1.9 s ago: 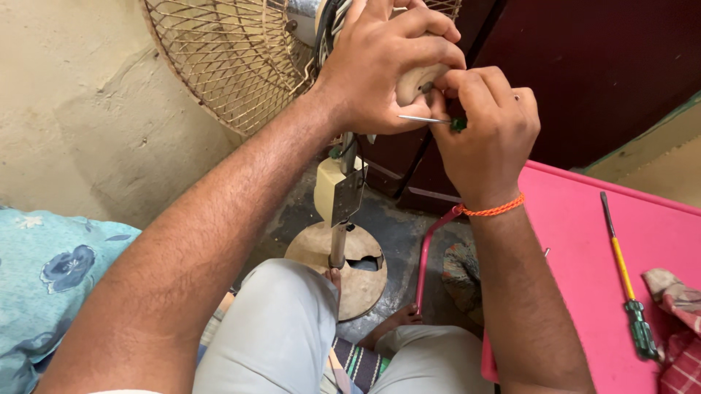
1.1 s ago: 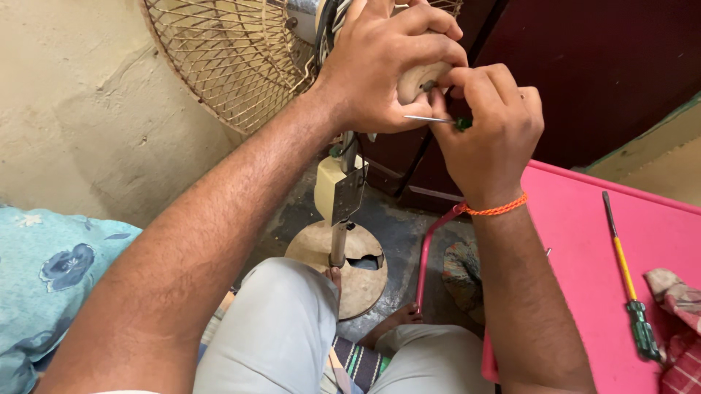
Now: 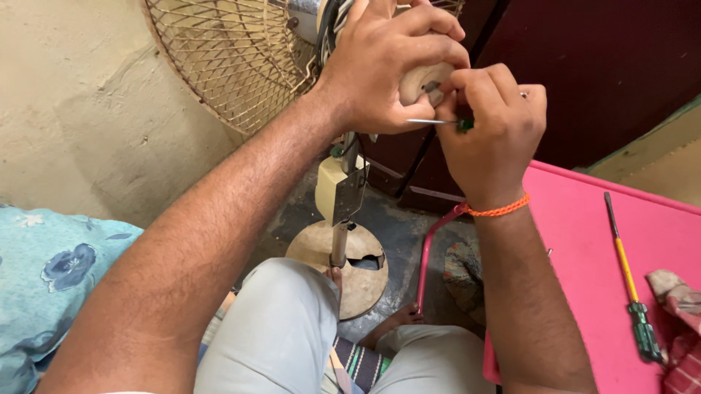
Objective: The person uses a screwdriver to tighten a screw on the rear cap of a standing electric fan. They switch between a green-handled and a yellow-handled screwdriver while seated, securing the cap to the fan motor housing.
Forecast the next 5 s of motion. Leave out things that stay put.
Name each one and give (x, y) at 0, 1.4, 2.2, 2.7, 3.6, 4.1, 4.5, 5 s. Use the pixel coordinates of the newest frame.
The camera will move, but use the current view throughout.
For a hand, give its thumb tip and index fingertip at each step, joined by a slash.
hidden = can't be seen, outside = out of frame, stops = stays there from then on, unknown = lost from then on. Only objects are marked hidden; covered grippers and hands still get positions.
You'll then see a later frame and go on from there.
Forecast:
left hand: (432, 100)/(456, 61) (433, 103)/(453, 62) (436, 100)/(452, 67) (438, 104)/(456, 64) (433, 101)/(455, 61) (434, 99)/(456, 61) (435, 106)/(457, 63) (442, 115)/(457, 67)
right hand: (448, 91)/(452, 92) (441, 99)/(452, 88) (448, 91)/(450, 88) (441, 92)/(448, 93) (436, 96)/(453, 89) (437, 93)/(450, 89) (429, 102)/(455, 94) (435, 97)/(451, 96)

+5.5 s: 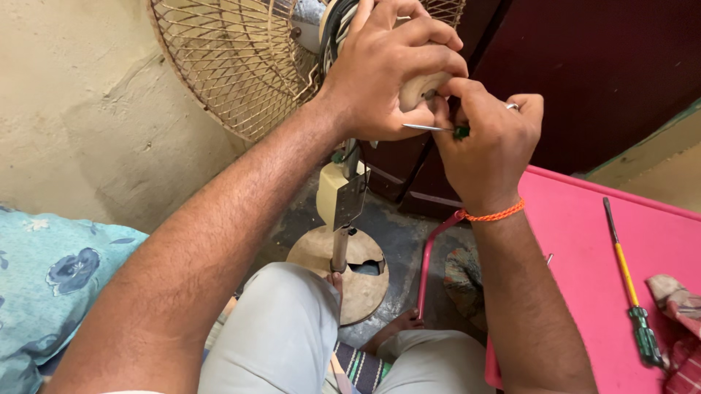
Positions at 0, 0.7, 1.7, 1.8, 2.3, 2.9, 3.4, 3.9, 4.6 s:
cream pedestal fan: (338, 89) (340, 86) (337, 85) (337, 85) (338, 84) (338, 84) (337, 86) (334, 86) (321, 79)
left hand: (442, 116)/(455, 69) (438, 113)/(456, 68) (436, 113)/(455, 66) (435, 108)/(456, 65) (435, 110)/(454, 66) (435, 109)/(455, 66) (430, 104)/(455, 65) (424, 99)/(451, 70) (415, 93)/(437, 69)

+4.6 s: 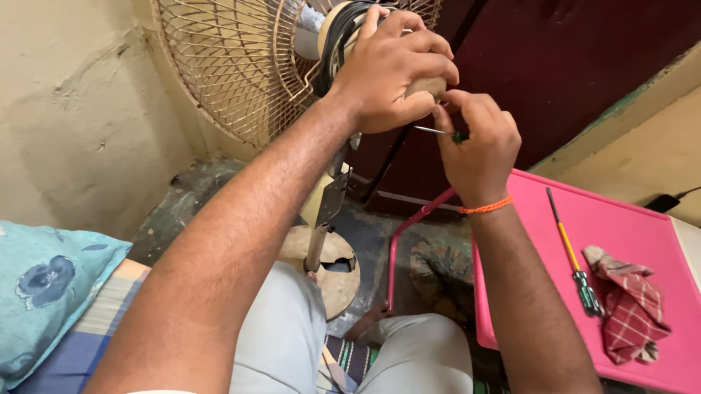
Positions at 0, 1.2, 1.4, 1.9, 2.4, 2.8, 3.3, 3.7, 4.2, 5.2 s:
small green-handled screwdriver: (452, 135) (445, 134) (440, 133) (441, 135) (444, 133) (442, 135) (442, 133) (446, 133) (442, 133) (437, 137)

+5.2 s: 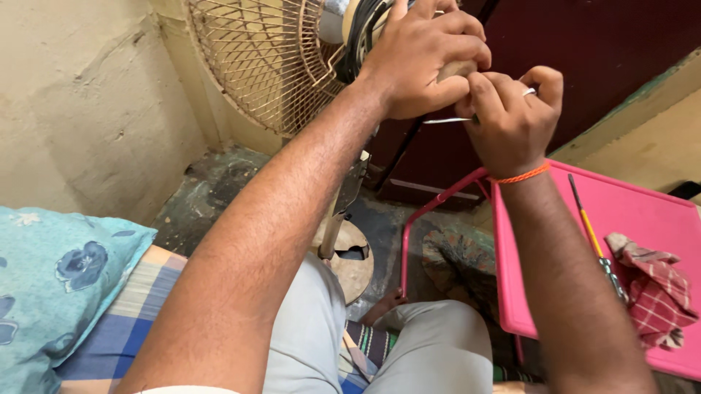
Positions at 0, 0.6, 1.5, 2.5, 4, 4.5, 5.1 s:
small green-handled screwdriver: (468, 119) (479, 111) (478, 114) (472, 114) (459, 171) stops
cream pedestal fan: (358, 71) (360, 70) (359, 71) (363, 74) (414, 79) (411, 80) (408, 80)
left hand: (462, 86)/(475, 61) (466, 88)/(476, 60) (468, 91)/(478, 61) (431, 117)/(481, 51) (466, 90)/(472, 81) (464, 90)/(460, 81) (470, 88)/(459, 75)
right hand: (479, 84)/(476, 83) (468, 89)/(475, 87) (476, 90)/(478, 84) (477, 86)/(477, 82) (447, 166)/(452, 169) stops

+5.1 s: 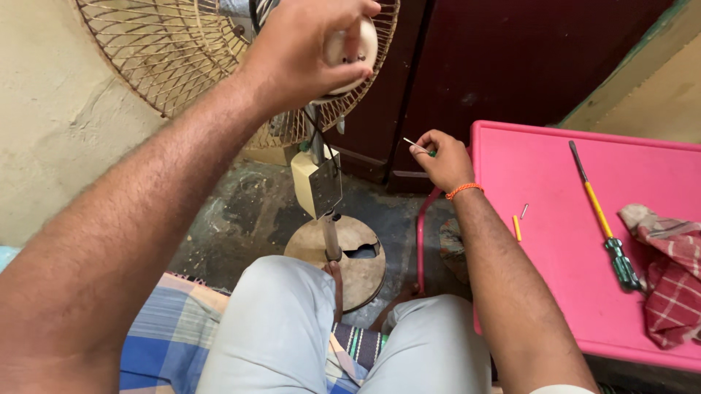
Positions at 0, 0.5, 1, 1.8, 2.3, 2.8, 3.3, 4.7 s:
cream pedestal fan: (296, 70) (296, 71) (296, 72) (295, 71) (296, 70) (295, 70) (293, 69) (286, 99)
left hand: (369, 62)/(350, 52) (368, 63)/(356, 52) (369, 62)/(356, 55) (361, 68)/(368, 56) (365, 79)/(365, 49) (374, 64)/(359, 46) (362, 64)/(357, 58) (523, 215)/(530, 210)
right hand: (411, 147)/(420, 149) (411, 149)/(419, 152) (411, 151)/(419, 151) (410, 152)/(418, 152) (410, 151)/(418, 152) (409, 151)/(417, 152) (408, 152)/(417, 152) (324, 289)/(332, 277)

